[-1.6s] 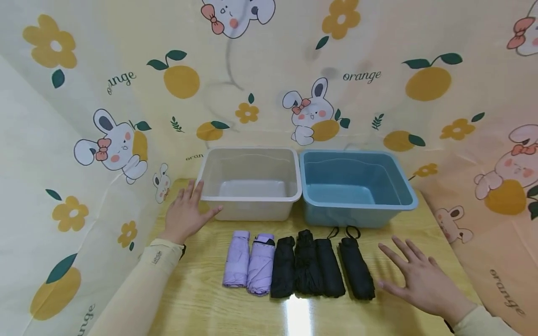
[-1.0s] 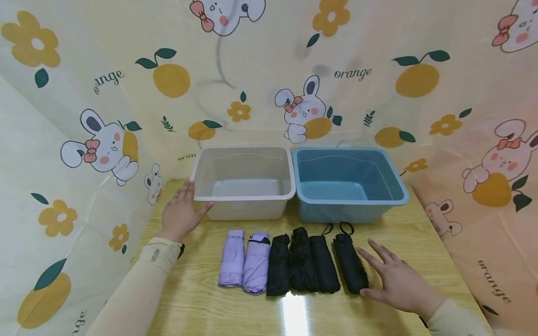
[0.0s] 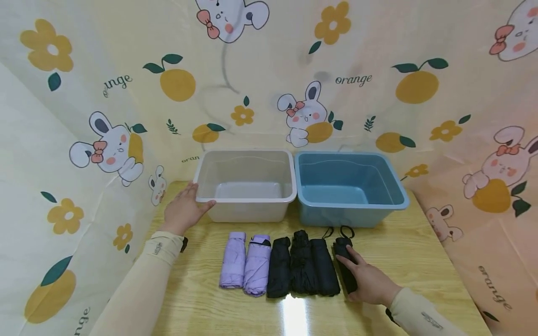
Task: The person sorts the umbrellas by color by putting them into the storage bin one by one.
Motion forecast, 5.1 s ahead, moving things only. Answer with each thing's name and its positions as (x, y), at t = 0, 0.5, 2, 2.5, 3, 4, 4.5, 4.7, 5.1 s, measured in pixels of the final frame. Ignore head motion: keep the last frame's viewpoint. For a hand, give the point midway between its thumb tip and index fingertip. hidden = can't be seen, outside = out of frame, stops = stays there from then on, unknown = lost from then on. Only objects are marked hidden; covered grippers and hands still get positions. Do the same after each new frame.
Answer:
black folded umbrella: (346, 266) (346, 266) (346, 265) (352, 266) (374, 264) (384, 209) (363, 190) (356, 186) (339, 178)
right hand: (346, 276) (346, 276) (346, 276) (350, 278) (370, 275) (379, 224) (360, 201) (352, 195) (335, 183)

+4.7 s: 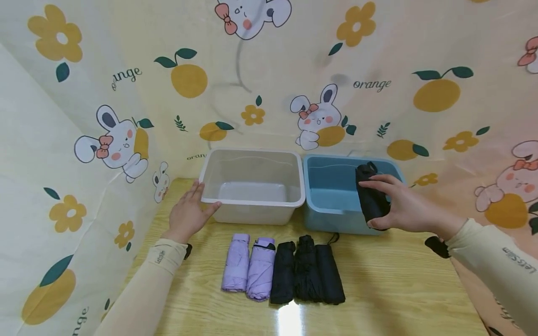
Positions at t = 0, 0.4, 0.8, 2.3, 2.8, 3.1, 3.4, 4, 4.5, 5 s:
black folded umbrella: (372, 195) (353, 185) (340, 182) (316, 198) stops
right hand: (366, 204) (348, 190) (335, 186) (319, 205) unknown

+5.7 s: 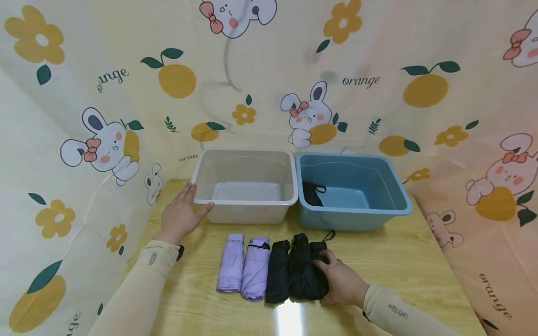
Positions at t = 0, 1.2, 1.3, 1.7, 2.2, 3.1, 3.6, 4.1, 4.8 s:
black folded umbrella: (320, 270) (328, 266) (328, 266) (332, 266) (341, 264) (363, 218) (355, 182) (347, 174) (337, 182)
right hand: (320, 280) (328, 279) (328, 279) (332, 281) (341, 282) (363, 238) (353, 197) (344, 184) (335, 190)

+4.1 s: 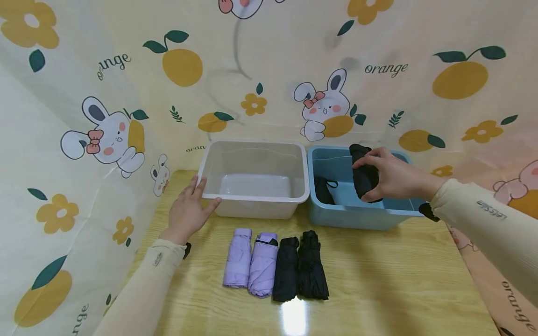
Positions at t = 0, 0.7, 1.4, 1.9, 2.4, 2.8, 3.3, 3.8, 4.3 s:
black folded umbrella: (365, 173) (353, 181) (346, 184) (339, 189) (335, 191) (332, 192) (333, 194) (338, 192) (338, 192)
right hand: (362, 183) (350, 188) (345, 192) (339, 194) (337, 197) (337, 200) (335, 198) (338, 181) (349, 203)

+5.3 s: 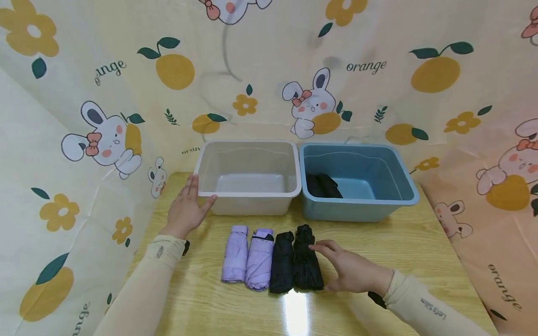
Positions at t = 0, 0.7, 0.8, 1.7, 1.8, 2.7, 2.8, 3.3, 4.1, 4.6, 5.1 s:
right hand: (322, 266) (319, 267) (319, 266) (306, 269) stops

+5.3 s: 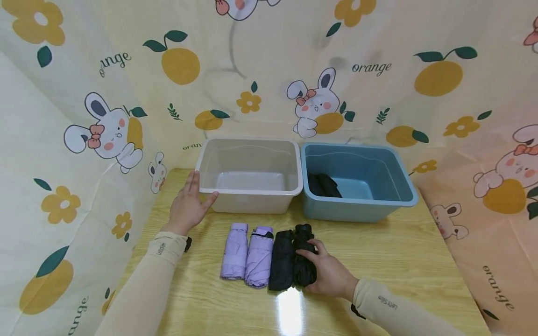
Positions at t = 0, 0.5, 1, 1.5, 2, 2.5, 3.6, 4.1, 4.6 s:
black loosely folded umbrella: (305, 256) (310, 255) (324, 255) (339, 249) (369, 212) (386, 168) (361, 169) (353, 175) (349, 178)
right hand: (306, 269) (313, 269) (325, 269) (341, 264) (371, 230) (387, 187) (363, 178) (357, 183) (352, 184)

